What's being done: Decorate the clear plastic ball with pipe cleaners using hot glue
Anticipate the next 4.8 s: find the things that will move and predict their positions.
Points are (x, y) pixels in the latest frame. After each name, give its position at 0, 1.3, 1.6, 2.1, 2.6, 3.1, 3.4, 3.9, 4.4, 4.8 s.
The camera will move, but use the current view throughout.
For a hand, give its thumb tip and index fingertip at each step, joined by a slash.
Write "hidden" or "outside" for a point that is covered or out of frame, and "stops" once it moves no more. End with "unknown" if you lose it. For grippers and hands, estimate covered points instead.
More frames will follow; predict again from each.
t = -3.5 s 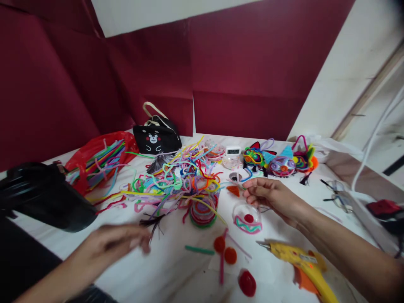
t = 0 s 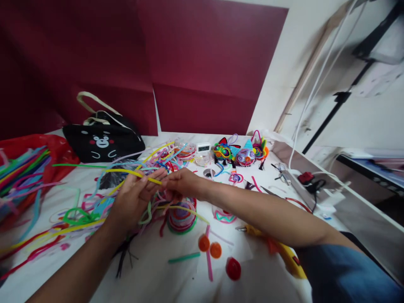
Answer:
yellow pipe cleaner: (131, 173) (290, 145) (301, 178) (326, 225) (265, 211) (245, 172) (237, 170) (236, 162) (235, 172) (232, 177)
right hand: (161, 185)/(161, 191) (305, 174)/(306, 178) (308, 203)/(305, 202) (332, 266)/(324, 257) (291, 252)/(290, 257) (272, 219)/(271, 220) (249, 202)/(249, 204) (249, 201)/(248, 203) (250, 209)/(248, 209) (249, 211)/(244, 210)

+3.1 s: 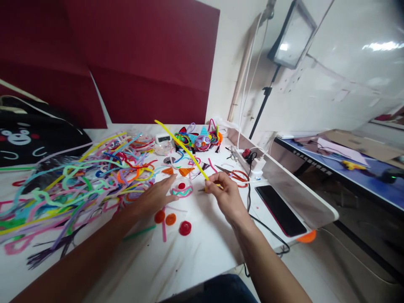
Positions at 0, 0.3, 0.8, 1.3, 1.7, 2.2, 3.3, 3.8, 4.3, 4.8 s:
yellow pipe cleaner: (184, 149) (182, 150) (182, 144) (183, 153) (181, 159) (179, 158) (184, 170) (186, 180) (186, 181) (186, 184)
left hand: (176, 195)/(177, 177) (176, 196)/(177, 176) (176, 196)/(177, 176) (177, 196)/(178, 176) (169, 188)/(175, 178) (159, 180)/(163, 166) (164, 181)/(167, 182) (171, 186)/(173, 189) (170, 190)/(173, 189) (170, 191)/(173, 189)
right hand: (205, 181)/(208, 184) (193, 174)/(195, 177) (195, 175)/(195, 177) (197, 182)/(195, 182) (197, 184)/(193, 184) (200, 185)/(195, 183) (197, 179)/(191, 171) (194, 182)/(188, 182) (196, 186)/(186, 181) (195, 187)/(187, 184)

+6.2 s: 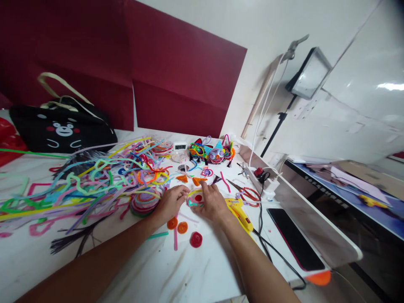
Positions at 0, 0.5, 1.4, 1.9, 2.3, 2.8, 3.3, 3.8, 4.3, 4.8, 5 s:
left hand: (186, 196)/(190, 195) (190, 192)/(188, 190) (193, 194)/(188, 198) stops
right hand: (194, 208)/(199, 183) (196, 205)/(203, 178) (195, 206)/(202, 180) (205, 192)/(203, 189) (206, 191)/(204, 193) (205, 192)/(203, 195) stops

